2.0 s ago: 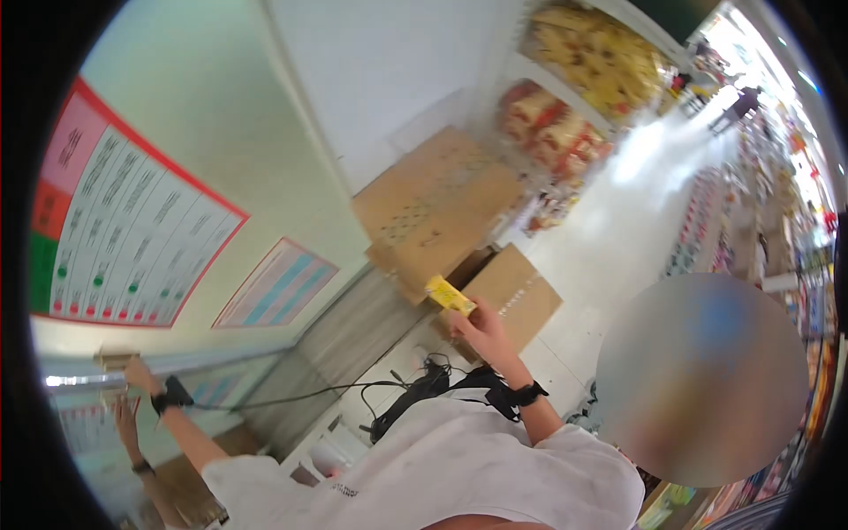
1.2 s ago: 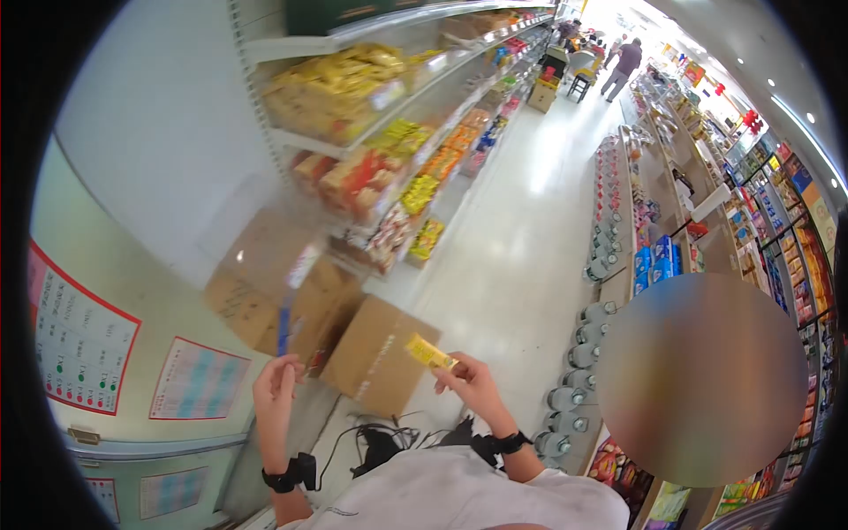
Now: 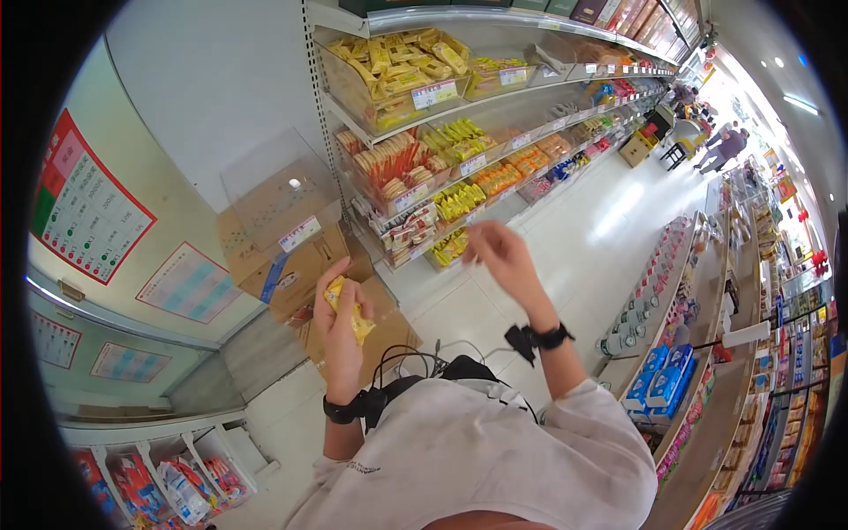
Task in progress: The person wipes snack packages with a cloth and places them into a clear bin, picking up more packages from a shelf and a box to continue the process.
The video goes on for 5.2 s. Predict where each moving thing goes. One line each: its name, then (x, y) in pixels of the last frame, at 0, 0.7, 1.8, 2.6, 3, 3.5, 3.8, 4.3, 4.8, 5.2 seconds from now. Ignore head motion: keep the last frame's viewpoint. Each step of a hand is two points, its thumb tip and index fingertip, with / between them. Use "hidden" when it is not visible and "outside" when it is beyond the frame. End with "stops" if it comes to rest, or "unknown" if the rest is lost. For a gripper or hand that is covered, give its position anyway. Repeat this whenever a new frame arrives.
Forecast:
first bunch of yellow snack packets: (350, 309) (405, 218) (409, 169) (372, 193) (389, 188) (393, 202) (396, 205) (396, 205) (379, 221) (378, 227)
yellow snack packet: hidden (454, 50) (424, 120) hidden hidden hidden hidden hidden hidden hidden
yellow snack packet: hidden hidden hidden (412, 79) (390, 184) hidden hidden hidden hidden hidden
yellow snack packet: hidden hidden hidden hidden hidden (451, 65) (445, 63) (399, 199) hidden hidden
left hand: (344, 283)/(348, 262) (396, 206)/(382, 194) (388, 151)/(388, 140) (361, 173)/(358, 167) (354, 177)/(373, 164) (370, 184)/(375, 179) (369, 189)/(374, 183) (369, 202)/(370, 195) (366, 212)/(355, 209) (363, 220)/(352, 217)
right hand: (473, 239)/(468, 234) (462, 63)/(464, 44) (435, 136)/(432, 109) (420, 90)/(412, 74) (418, 191)/(402, 186) (456, 75)/(460, 62) (449, 70)/(452, 57) (426, 211)/(413, 189) (435, 103)/(434, 89) (421, 85)/(422, 71)

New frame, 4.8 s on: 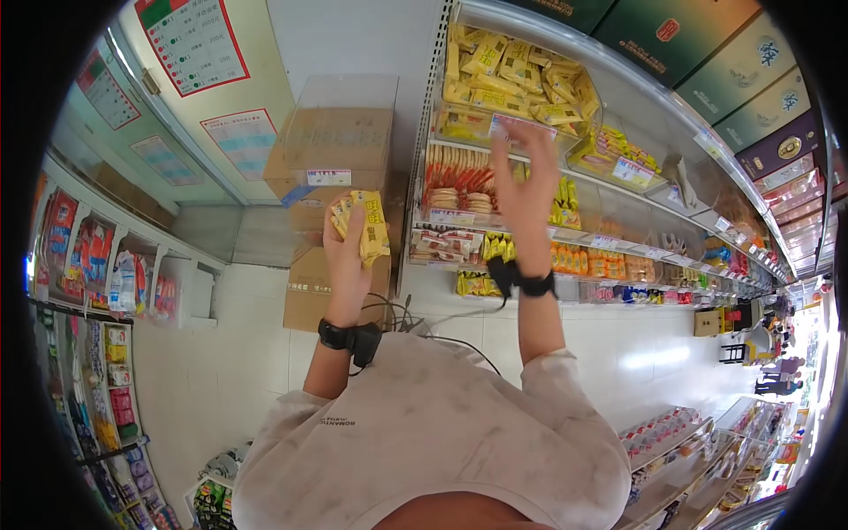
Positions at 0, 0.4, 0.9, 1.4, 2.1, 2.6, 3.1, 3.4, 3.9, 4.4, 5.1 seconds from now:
first bunch of yellow snack packets: (363, 223) (359, 227) (370, 226) (380, 230) (359, 226) (262, 224) (265, 198) (281, 176) (260, 176) (271, 190) (337, 120)
yellow snack packet: hidden (498, 101) (498, 102) (507, 105) (374, 213) hidden hidden hidden hidden hidden hidden
left hand: (353, 208)/(352, 196) (346, 212)/(346, 201) (362, 210)/(360, 201) (374, 214)/(371, 206) (354, 216)/(339, 204) (255, 222)/(253, 218) (268, 189)/(268, 180) (281, 166)/(280, 154) (259, 165)/(254, 152) (262, 178)/(265, 164) (269, 176)/(271, 166)
right hand: (493, 143)/(503, 127) (505, 115)/(519, 100) (511, 108)/(522, 94) (521, 107)/(530, 94) (387, 233)/(382, 205) (263, 230)/(267, 204) (262, 213)/(263, 182) (286, 184)/(294, 153) (266, 196)/(275, 160) (265, 206)/(277, 173) (324, 123)/(341, 120)

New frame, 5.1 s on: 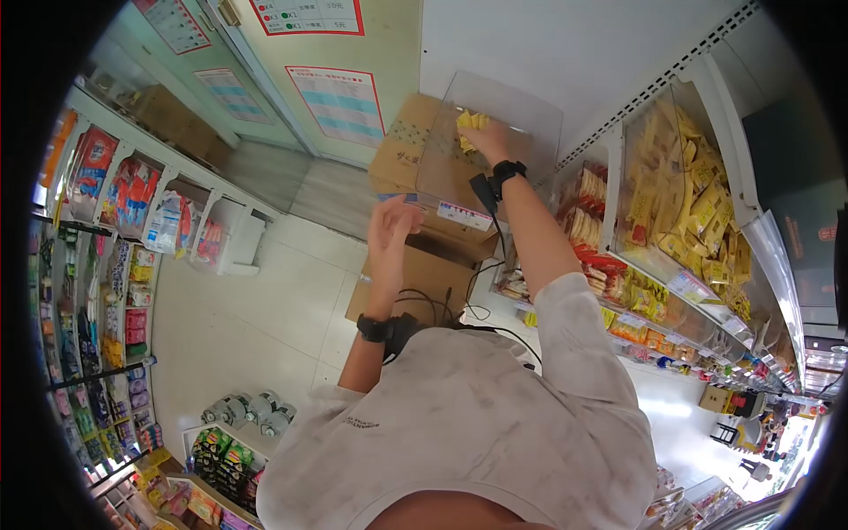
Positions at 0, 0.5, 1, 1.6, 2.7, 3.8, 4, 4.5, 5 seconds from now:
first bunch of yellow snack packets: (470, 129) (455, 121) (453, 118) (456, 121) (465, 126) stops
second bunch of yellow snack packets: hidden hidden hidden hidden hidden (754, 280) (746, 301) (598, 315) (584, 327)
left hand: (406, 215)/(406, 197) (385, 218)/(382, 204) (382, 223)/(381, 210) (379, 227)/(379, 214) (355, 261)/(358, 250) (573, 314)/(573, 306) (605, 340)/(604, 323) (600, 313)/(605, 280) (594, 320)/(603, 292)
right hand: (459, 132)/(477, 131) (451, 132)/(462, 125) (440, 136)/(475, 118) (453, 132)/(470, 126) (475, 131)/(485, 117) (748, 290)/(758, 287) (729, 327)/(744, 322) (685, 347)/(702, 335) (740, 280)/(753, 272)

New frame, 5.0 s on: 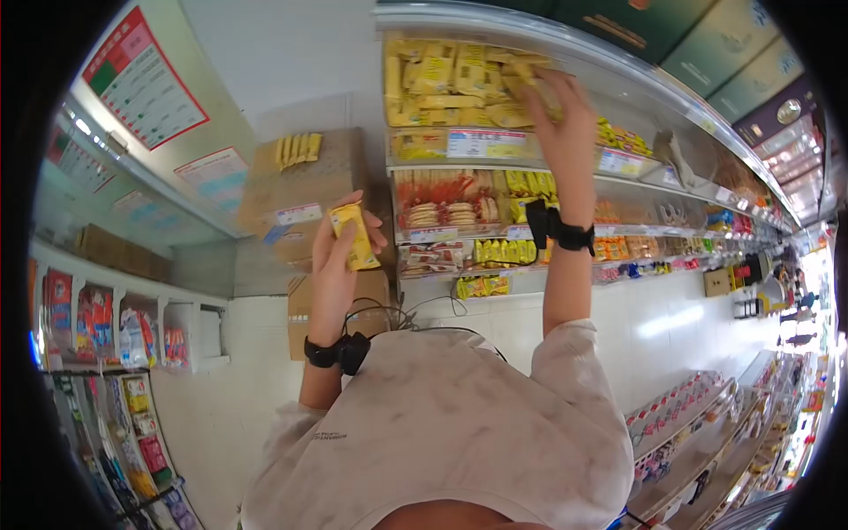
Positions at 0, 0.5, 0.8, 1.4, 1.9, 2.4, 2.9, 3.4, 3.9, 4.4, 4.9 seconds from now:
second bunch of yellow snack packets: (352, 236) (331, 228) (316, 255) (335, 268) (329, 269) (309, 265) (299, 276) (315, 275) (313, 267) (269, 290) (233, 311)
yellow snack packet: hidden hidden hidden (519, 114) (514, 114) (317, 261) hidden hidden hidden hidden hidden
yellow snack packet: hidden hidden hidden hidden hidden hidden (464, 71) (480, 65) (316, 265) hidden hidden
left hand: (350, 223)/(360, 197) (327, 226)/(337, 200) (291, 234)/(311, 211) (297, 243)/(333, 219) (289, 245)/(325, 222) (269, 258)/(297, 232) (265, 261)/(290, 246) (282, 260)/(307, 240) (286, 255)/(305, 237) (271, 277)/(262, 264) (234, 307)/(231, 284)
right hand: (532, 92)/(539, 72) (352, 256)/(348, 237) (495, 169)/(497, 153) (528, 122)/(552, 107) (527, 133)/(549, 114) (326, 291)/(330, 264) (461, 151)/(475, 132) (470, 78)/(500, 65) (337, 290)/(329, 255) (284, 311)/(284, 273) (253, 337)/(246, 295)

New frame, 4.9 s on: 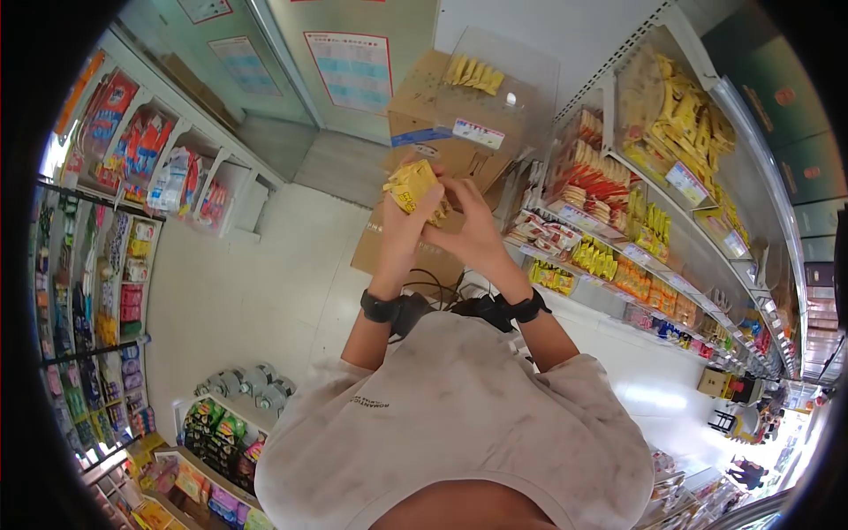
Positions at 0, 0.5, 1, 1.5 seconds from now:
second bunch of yellow snack packets: (415, 188) (441, 141) (538, 48) (520, 56)
left hand: (430, 185)/(425, 160) (454, 138)/(454, 122) (503, 91)/(508, 84) (482, 100)/(493, 85)
right hand: (423, 227)/(437, 180) (441, 172)/(456, 132) (529, 53)/(544, 54) (509, 65)/(527, 66)

